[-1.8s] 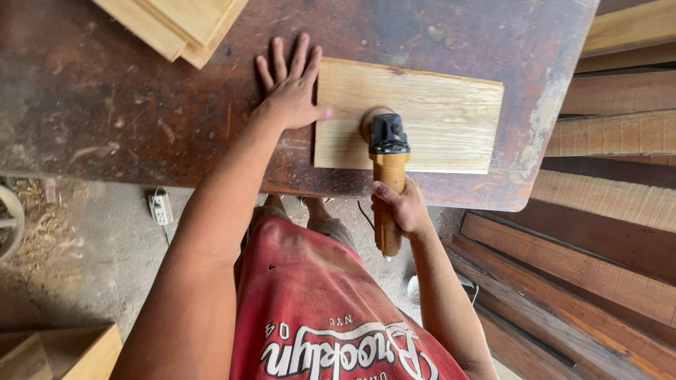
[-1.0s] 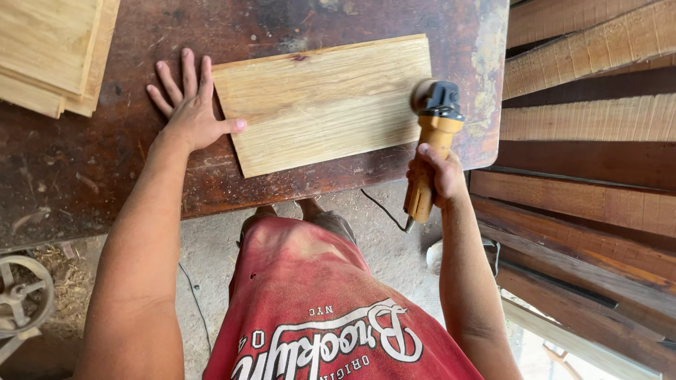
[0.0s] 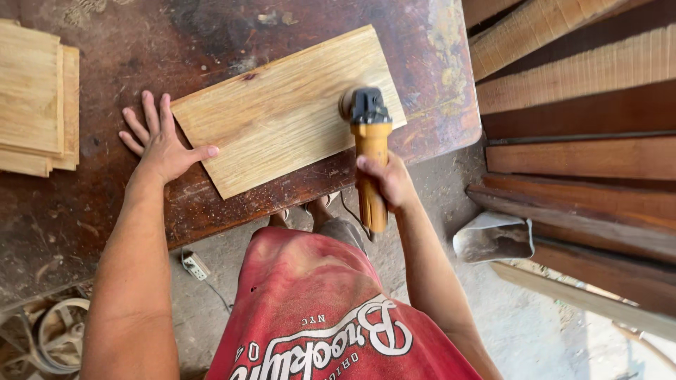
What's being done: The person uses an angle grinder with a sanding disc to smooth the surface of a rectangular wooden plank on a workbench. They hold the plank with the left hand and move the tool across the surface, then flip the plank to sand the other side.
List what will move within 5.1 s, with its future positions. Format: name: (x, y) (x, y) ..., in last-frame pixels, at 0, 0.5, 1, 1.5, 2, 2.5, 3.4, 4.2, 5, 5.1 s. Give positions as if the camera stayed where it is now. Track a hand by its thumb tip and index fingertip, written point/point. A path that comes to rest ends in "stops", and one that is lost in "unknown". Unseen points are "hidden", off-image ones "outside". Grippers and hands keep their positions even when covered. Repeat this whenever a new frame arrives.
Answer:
yellow angle grinder with sanding disc: (371, 153) (381, 153) (396, 155) (400, 165) (390, 181) (397, 179) (299, 166) (381, 113) (393, 100) (374, 122)
light wooden plank with dark knot: (290, 111) (287, 104) (284, 101) (285, 107) (288, 115) (308, 111) (293, 114) (292, 108) (291, 100) (301, 104)
left hand: (219, 156)/(161, 95) (215, 151)/(157, 90) (214, 152)/(156, 90) (215, 153)/(157, 95) (214, 156)/(159, 100) (215, 142)/(178, 97) (202, 126)/(190, 91) (220, 143)/(180, 89) (215, 136)/(176, 88) (213, 134)/(184, 92)
right hand: (362, 160)/(364, 159) (371, 163)/(373, 164) (384, 167)/(385, 168) (393, 169)/(391, 172) (378, 184)/(379, 184) (382, 184)/(383, 183) (288, 174)/(296, 177) (371, 114)/(375, 119) (383, 105)/(385, 111) (364, 129)/(365, 132)

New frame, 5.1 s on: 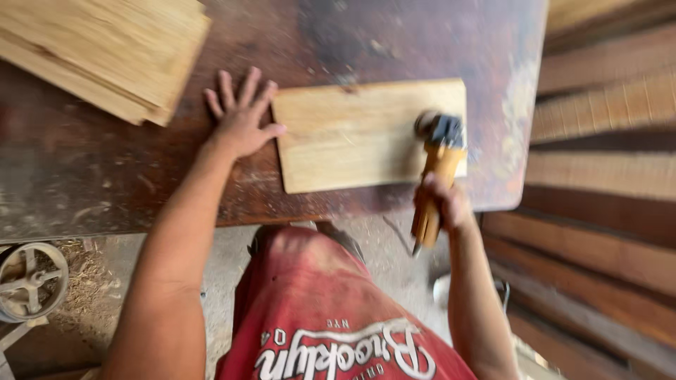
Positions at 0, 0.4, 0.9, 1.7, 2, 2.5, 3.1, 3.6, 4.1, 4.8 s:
yellow angle grinder with sanding disc: (437, 174) (325, 186) (374, 174) (388, 173) (345, 207) (402, 166) (347, 149) (454, 136) (332, 142) (399, 151)
light wooden plank with dark knot: (372, 134) (379, 138) (375, 132) (372, 129) (377, 129) (371, 125) (378, 127) (371, 126) (379, 133) (354, 141)
left hand: (283, 132)/(269, 85) (270, 107)/(285, 97) (278, 110)/(291, 97) (297, 119)/(289, 94) (296, 108)/(291, 91) (302, 121)/(287, 88) (318, 172)/(274, 122) (317, 171)/(294, 125) (320, 176)/(268, 126) (326, 168)/(306, 113)
right hand: (428, 178)/(424, 179) (314, 203)/(321, 195) (364, 181)/(368, 184) (378, 181)/(383, 184) (337, 227)/(342, 215) (392, 174)/(397, 175) (337, 164)/(345, 158) (447, 136)/(444, 138) (326, 157)/(332, 151) (389, 154)/(392, 158)

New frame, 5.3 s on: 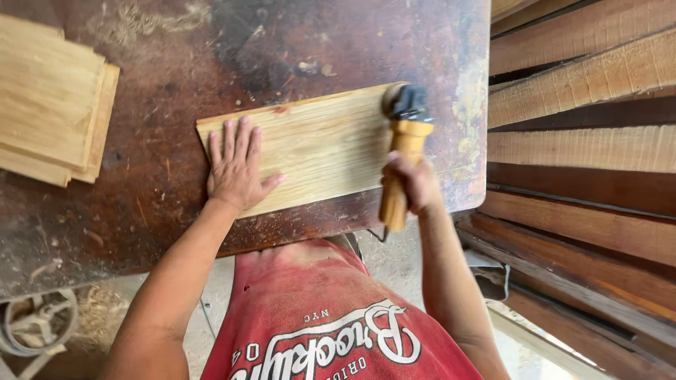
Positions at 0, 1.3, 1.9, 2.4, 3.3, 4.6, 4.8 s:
yellow angle grinder with sanding disc: (404, 150) (397, 158) (410, 150) (293, 180) (286, 168) (288, 160) (313, 169)
left hand: (283, 173)/(253, 124) (279, 167)/(243, 119) (278, 169)/(249, 121) (236, 174)/(170, 119) (235, 181)/(184, 120) (237, 185)/(184, 117) (225, 168)/(216, 127)
right hand: (391, 155)/(393, 156) (384, 164)/(385, 165) (397, 155)/(399, 162) (283, 193)/(291, 188) (272, 173)/(282, 179) (275, 164)/(286, 165) (303, 175)/(311, 175)

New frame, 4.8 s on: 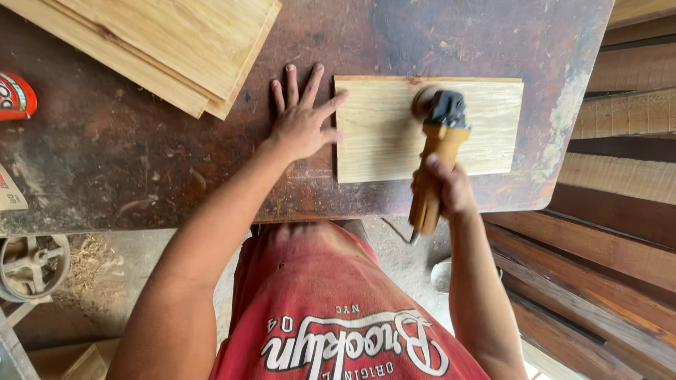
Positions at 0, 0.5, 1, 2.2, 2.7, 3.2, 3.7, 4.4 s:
yellow angle grinder with sanding disc: (437, 154) (401, 170) (479, 167) (514, 159) (499, 215) (430, 191) (394, 196) (527, 203)
light wooden plank with dark knot: (426, 127) (434, 128) (427, 120) (439, 108) (419, 128) (452, 97) (453, 101) (452, 88)
left hand: (342, 130)/(347, 86) (333, 90)/(338, 83) (344, 112)/(344, 57) (387, 126)/(375, 68) (387, 117)/(383, 64) (374, 72)/(382, 38) (367, 98)/(378, 39) (470, 269)/(498, 257)
right hand: (429, 157)/(427, 158) (390, 178)/(390, 177) (475, 168)/(467, 172) (510, 163)/(493, 164) (497, 204)/(487, 198) (421, 202)/(420, 196) (385, 207)/(387, 195) (529, 209)/(510, 191)

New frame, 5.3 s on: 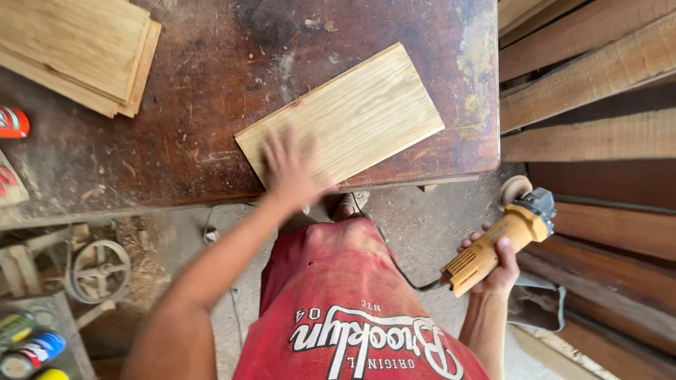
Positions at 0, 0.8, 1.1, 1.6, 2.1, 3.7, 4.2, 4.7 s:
yellow angle grinder with sanding disc: (502, 237) (514, 223) (513, 219) (512, 173) (494, 148) outside outside (473, 19)
light wooden plank with dark knot: (340, 125) (304, 57) (285, 70) (84, 31) (51, 5) (24, 189) stops
left hand: (338, 186)/(316, 134) (237, 110)/(237, 94) (240, 130)/(244, 116) (148, 105)/(145, 92) (142, 77)/(129, 83) outside unknown
right hand: (504, 239)/(486, 225) (522, 223)/(500, 208) (524, 217)/(501, 206) (527, 159)/(499, 159) (499, 148)/(478, 137) (448, 16)/outside outside (454, 36)/(497, 7)

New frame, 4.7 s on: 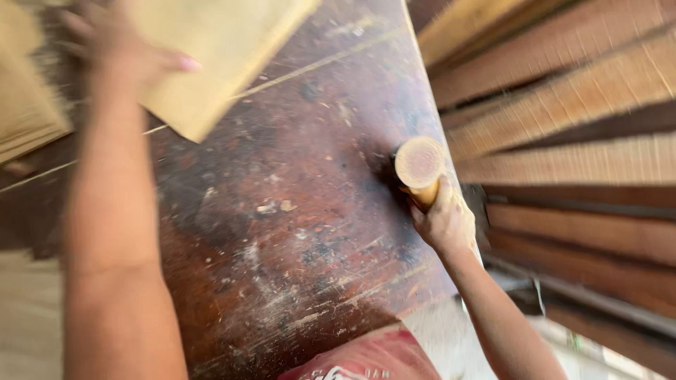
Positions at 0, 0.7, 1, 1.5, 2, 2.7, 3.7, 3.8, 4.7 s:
yellow angle grinder with sanding disc: (424, 188) (422, 220) (421, 229) (413, 235) outside outside outside outside outside
plain light wooden plank: hidden (214, 244) (255, 324) (255, 365) (279, 351) (265, 368) outside outside outside
right hand: (410, 203)/(442, 177) (412, 241)/(439, 229) (411, 255)/(438, 235) (412, 270)/(436, 245) outside outside outside outside outside

